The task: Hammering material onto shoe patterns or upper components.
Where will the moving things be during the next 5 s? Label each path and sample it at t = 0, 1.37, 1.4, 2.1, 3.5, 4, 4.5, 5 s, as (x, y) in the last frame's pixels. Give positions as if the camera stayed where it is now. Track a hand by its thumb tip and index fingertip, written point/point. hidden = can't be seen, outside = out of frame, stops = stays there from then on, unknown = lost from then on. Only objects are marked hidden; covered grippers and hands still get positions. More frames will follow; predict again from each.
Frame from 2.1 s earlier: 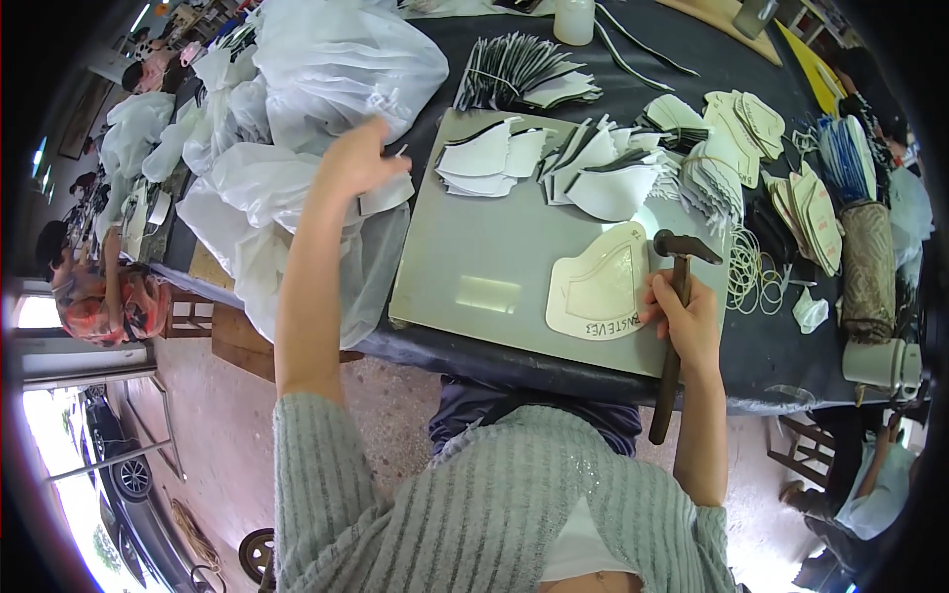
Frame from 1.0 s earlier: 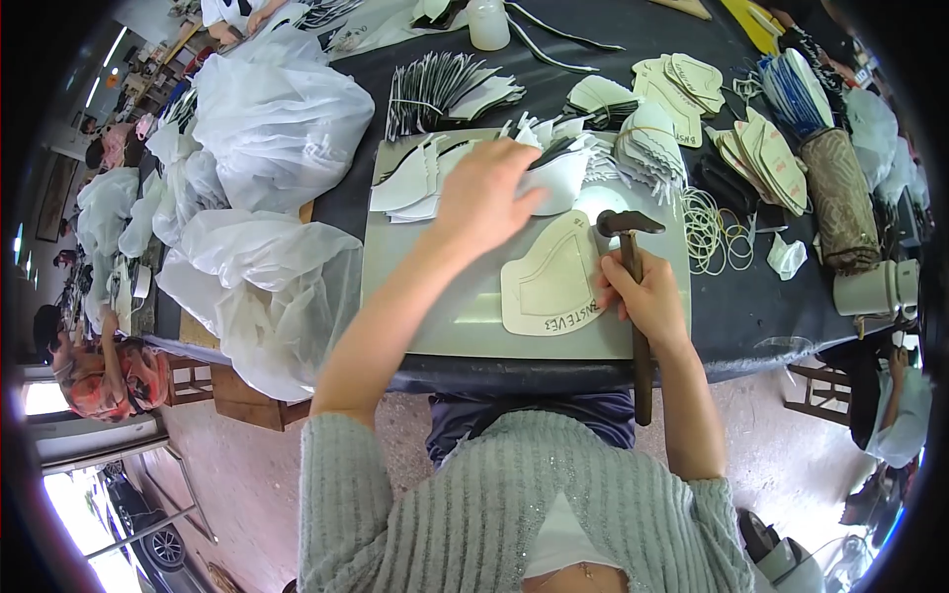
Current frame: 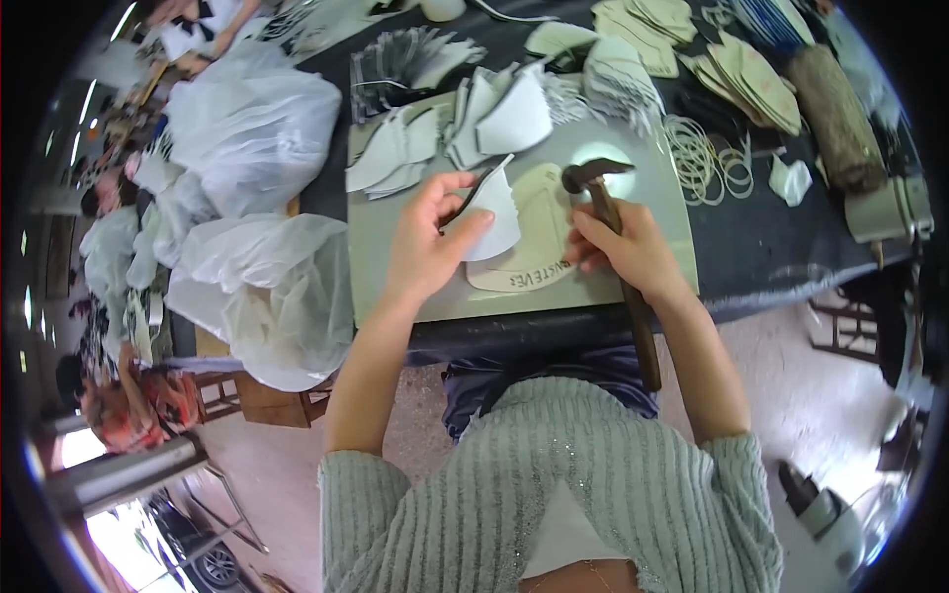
wooden-handled hammer: (615, 240) (612, 255) (611, 258) (609, 259) (625, 256) (623, 255) (610, 256) (605, 255)
white shoe upper piece with black edge: (489, 218) (535, 241) (535, 241) (529, 246) (533, 245) (534, 247) stops
left hand: (495, 219)/(479, 182) (535, 243)/(514, 208) (537, 244)/(517, 209) (509, 229)/(496, 198) (522, 245)/(511, 235) (521, 245)/(506, 218) (506, 255)/(488, 221) (522, 252)/(509, 220)
right hand: (578, 216)/(573, 224) (573, 230)/(559, 233) (573, 229)/(559, 231) (569, 227)/(560, 227) (589, 217)/(579, 219) (587, 219)/(578, 219) (569, 234)/(557, 228) (568, 234)/(557, 225)

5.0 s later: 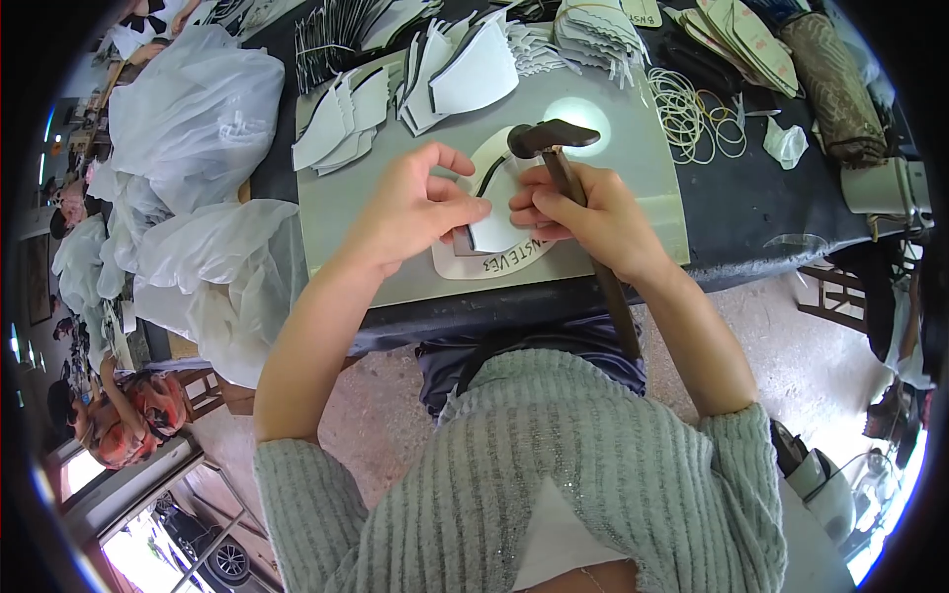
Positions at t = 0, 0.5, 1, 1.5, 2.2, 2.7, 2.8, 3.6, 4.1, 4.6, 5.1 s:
wooden-handled hammer: (581, 212) (580, 214) (581, 215) (583, 217) (594, 214) (625, 167) (615, 174) (600, 197) (591, 176) (591, 188) (582, 191)
white shoe upper piece with black edge: (494, 212) (493, 218) (492, 221) (492, 221) (499, 224) (500, 222) (496, 229) stops
left hand: (485, 214)/(468, 178) (477, 226)/(456, 192) (467, 228)/(440, 199) (488, 296)/(462, 215) (486, 291)/(470, 226) (509, 275)/(512, 214) (504, 271)/(508, 221) (487, 213)/(481, 191) (488, 219)/(489, 197) (483, 223)/(479, 201) (486, 235)/(483, 204)

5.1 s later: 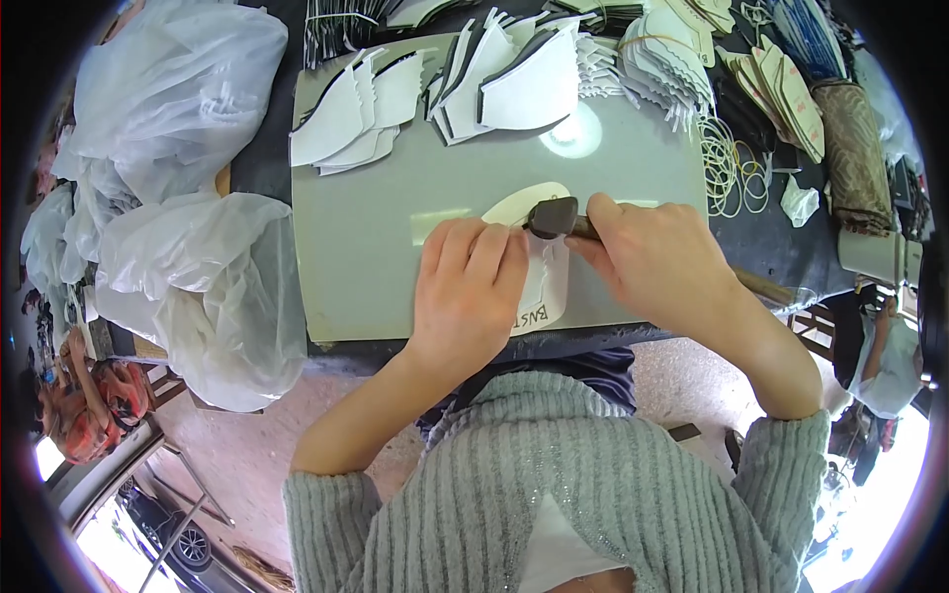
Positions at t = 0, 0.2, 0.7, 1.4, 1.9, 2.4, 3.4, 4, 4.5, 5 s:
wooden-handled hammer: (626, 240) (630, 241) (627, 246) (623, 243) (617, 251) (619, 249) (620, 258) (607, 264) (605, 256) (601, 253)
cream shoe pattern template with lettering: (520, 264) (522, 266) (523, 264) (518, 263) (520, 264) (519, 265) (523, 271) (522, 273) (521, 277) (516, 282)
white shoe upper piece with black edge: (522, 270) (522, 270) (525, 270) (520, 270) (522, 273) (519, 274) (523, 283) (522, 284) (520, 288) (514, 297)
left hand: (513, 268)/(516, 235) (500, 260)/(504, 232) (504, 278)/(509, 244) (492, 281)/(499, 248) (496, 276)/(500, 250) (483, 275)/(491, 253) (487, 285)/(496, 270) (487, 292)/(492, 272) (481, 297)/(481, 274) (477, 311)/(469, 293)
right hand: (573, 244)/(612, 236) (577, 241)/(617, 236) (571, 241)/(613, 237) (570, 243)/(610, 238) (563, 253)/(602, 241) (563, 251)/(604, 241) (569, 266)/(608, 252) (554, 272)/(596, 255) stops

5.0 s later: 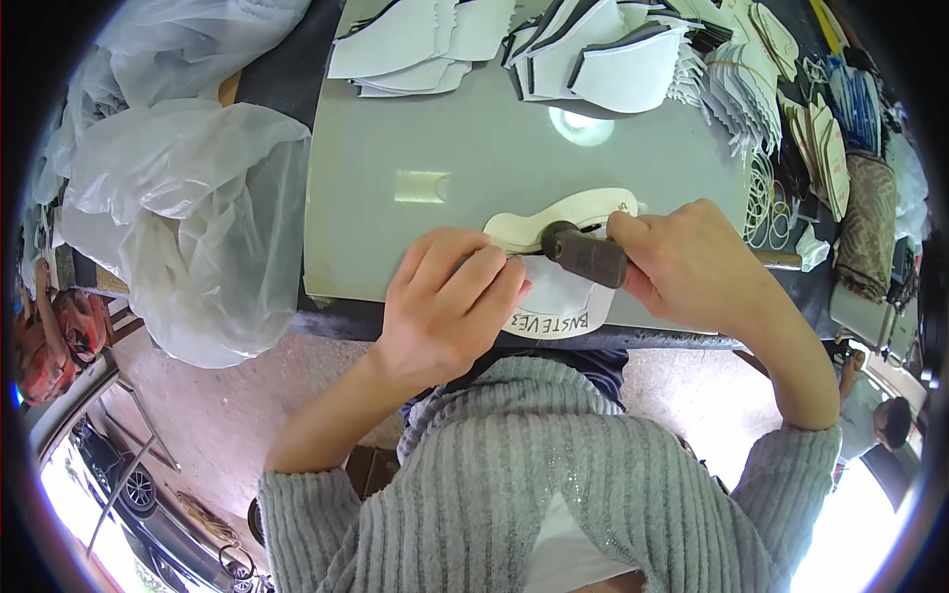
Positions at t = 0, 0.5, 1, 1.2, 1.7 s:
wooden-handled hammer: (652, 256) (643, 265) (619, 271) (662, 264) (623, 263)
left hand: (507, 289)/(508, 269) (508, 292)/(511, 267) (512, 283)/(496, 280) (511, 281)/(487, 280) (489, 266)/(484, 252)
right hand: (599, 270)/(641, 250) (611, 279)/(629, 257) (555, 277)/(602, 262) (574, 257)/(613, 247) (558, 264)/(598, 255)

